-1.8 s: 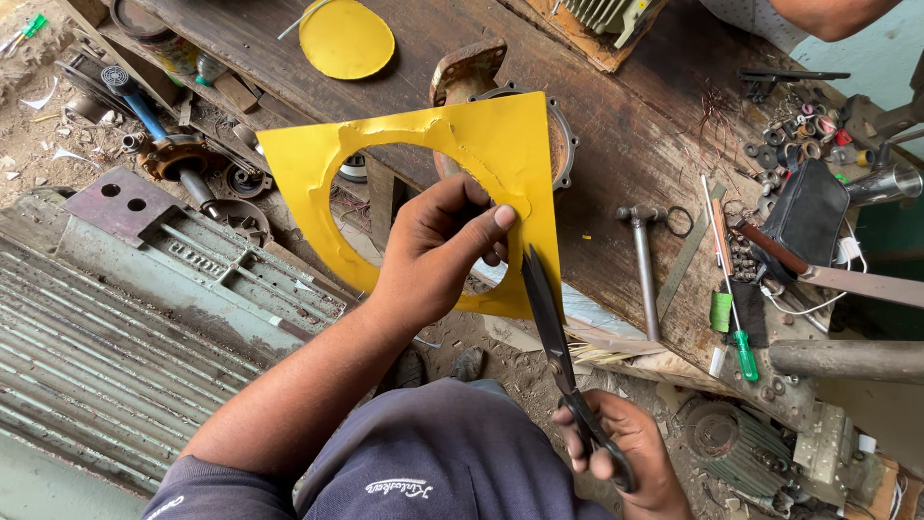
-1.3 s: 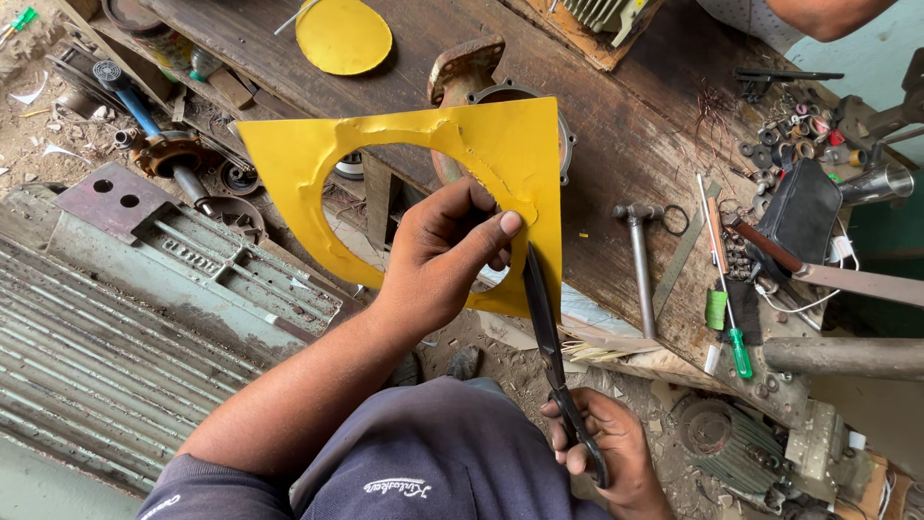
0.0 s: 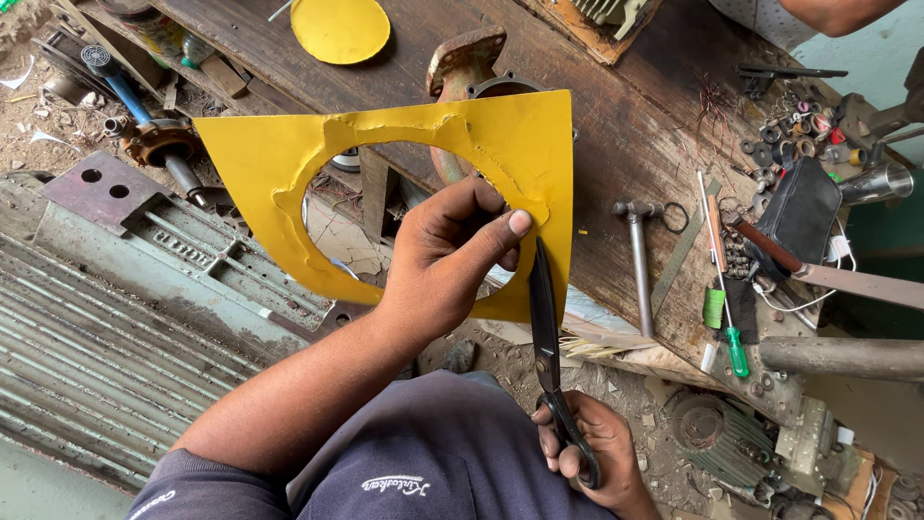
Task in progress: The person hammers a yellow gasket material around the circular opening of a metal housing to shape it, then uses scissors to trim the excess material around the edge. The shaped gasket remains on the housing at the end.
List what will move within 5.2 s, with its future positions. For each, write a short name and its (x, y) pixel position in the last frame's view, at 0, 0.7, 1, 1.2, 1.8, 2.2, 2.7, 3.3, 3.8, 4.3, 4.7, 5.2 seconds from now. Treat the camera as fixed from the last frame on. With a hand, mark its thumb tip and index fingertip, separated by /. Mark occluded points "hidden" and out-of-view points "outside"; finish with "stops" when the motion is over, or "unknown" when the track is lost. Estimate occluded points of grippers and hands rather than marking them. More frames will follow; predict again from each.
yellow gasket sheet with round hole: (407, 199) (411, 201) (404, 201) (403, 202) (419, 204) (435, 203) (445, 201) (463, 216) (457, 221) (466, 224) (468, 217) (462, 217)
large black scissors: (549, 370) (547, 366) (542, 369) (539, 370) (531, 378) (534, 377) (541, 375) (550, 378) (552, 387) (539, 385) (534, 378) (544, 379)
left hand: (518, 222)/(514, 229) (518, 227)/(514, 236) (514, 228)/(513, 236) (511, 230)/(510, 240) (510, 238)/(506, 247) (518, 239)/(514, 245) (520, 233)/(514, 232) (519, 236)/(525, 226) (516, 250)/(523, 232) (513, 252)/(521, 230) (513, 249)/(525, 229) (523, 244)/(528, 245)
right hand: (558, 449)/(543, 416) (547, 459)/(542, 413) (551, 462)/(537, 417) (549, 465)/(535, 420) (564, 474)/(526, 433) (567, 474)/(528, 432) (574, 470)/(534, 431) (587, 470)/(544, 431) (596, 476)/(550, 442) (572, 480)/(533, 438) (536, 474)/(522, 424) (555, 476)/(534, 422)

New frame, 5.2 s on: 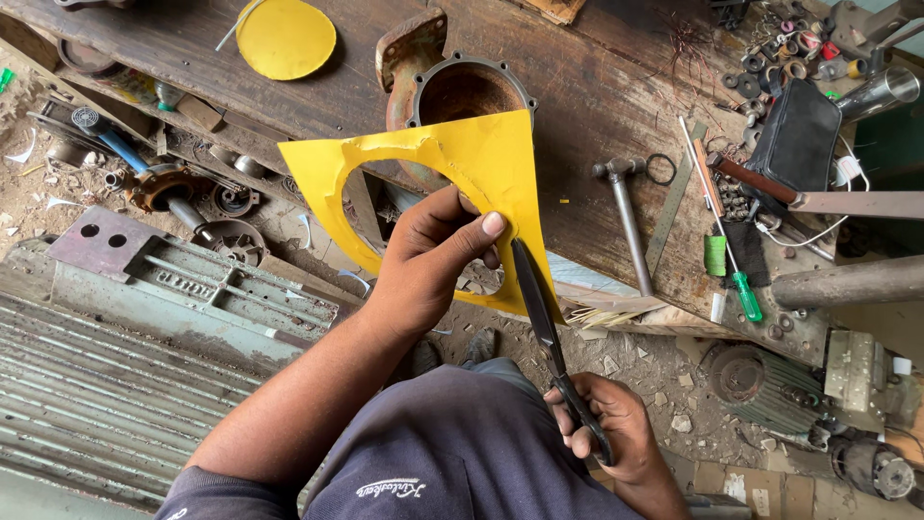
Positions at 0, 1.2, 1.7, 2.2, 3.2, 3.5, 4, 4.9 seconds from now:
yellow gasket sheet with round hole: (430, 208) (427, 216) (432, 213) (429, 214) (443, 196) (449, 171) (484, 144) (629, 163)
large black scissors: (554, 355) (534, 368) (535, 367) (534, 368) (558, 368) (574, 374) (597, 377) (695, 355)
left hand: (495, 224)/(503, 224) (496, 230)/(504, 227) (499, 231)/(507, 225) (500, 231)/(511, 228) (514, 242)/(529, 223) (525, 257)/(527, 230) (551, 262)/(517, 243) (711, 276)/(680, 254)
right hand: (577, 450)/(551, 399) (582, 456)/(531, 423) (578, 459)/(535, 427) (578, 458)/(534, 427) (605, 461)/(560, 425) (622, 463)/(578, 427) (652, 470)/(606, 429) (780, 432)/(707, 403)

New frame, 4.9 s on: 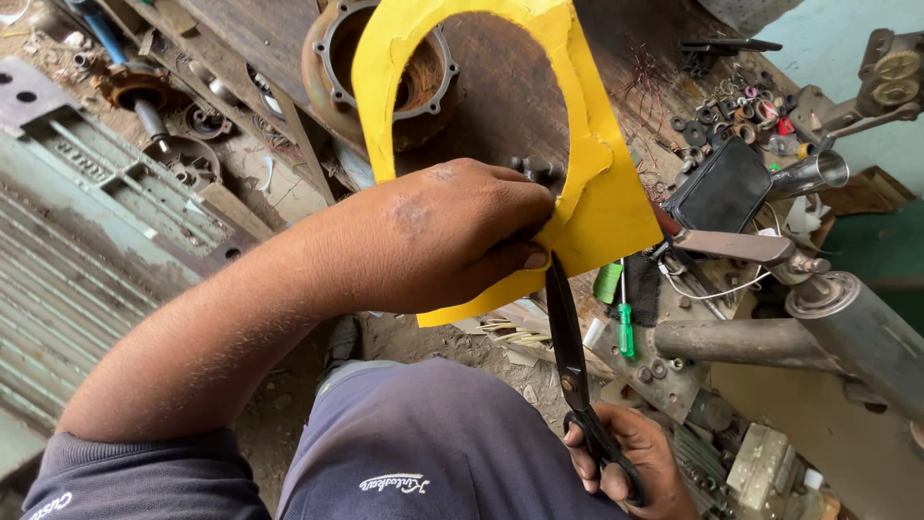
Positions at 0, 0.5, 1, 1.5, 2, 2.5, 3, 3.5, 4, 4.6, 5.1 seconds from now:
yellow gasket sheet with round hole: (491, 127) (505, 155) (522, 160) (518, 161) (500, 168) (492, 175) (490, 177) (490, 183) (494, 181) (520, 189) (506, 184)
large black scissors: (573, 383) (588, 379) (587, 376) (583, 373) (574, 368) (564, 363) (552, 358) stops
left hand: (545, 266)/(528, 240) (569, 286)/(553, 257) (575, 287)/(558, 261) (580, 283)/(554, 261) (561, 280)/(532, 263) (567, 273)/(538, 257) (556, 273)/(516, 258) (563, 271)/(539, 256) (549, 251)/(531, 243) (559, 269)/(542, 266) (546, 239)/(538, 231)
right hand: (621, 477)/(574, 436) (638, 471)/(593, 431) (636, 470)/(593, 428) (632, 465)/(586, 425) (616, 459)/(576, 420) (608, 454)/(564, 418) (590, 450)/(552, 413) (590, 446)/(545, 409) (595, 449)/(546, 410) (591, 456)/(546, 413) (593, 457)/(547, 411)

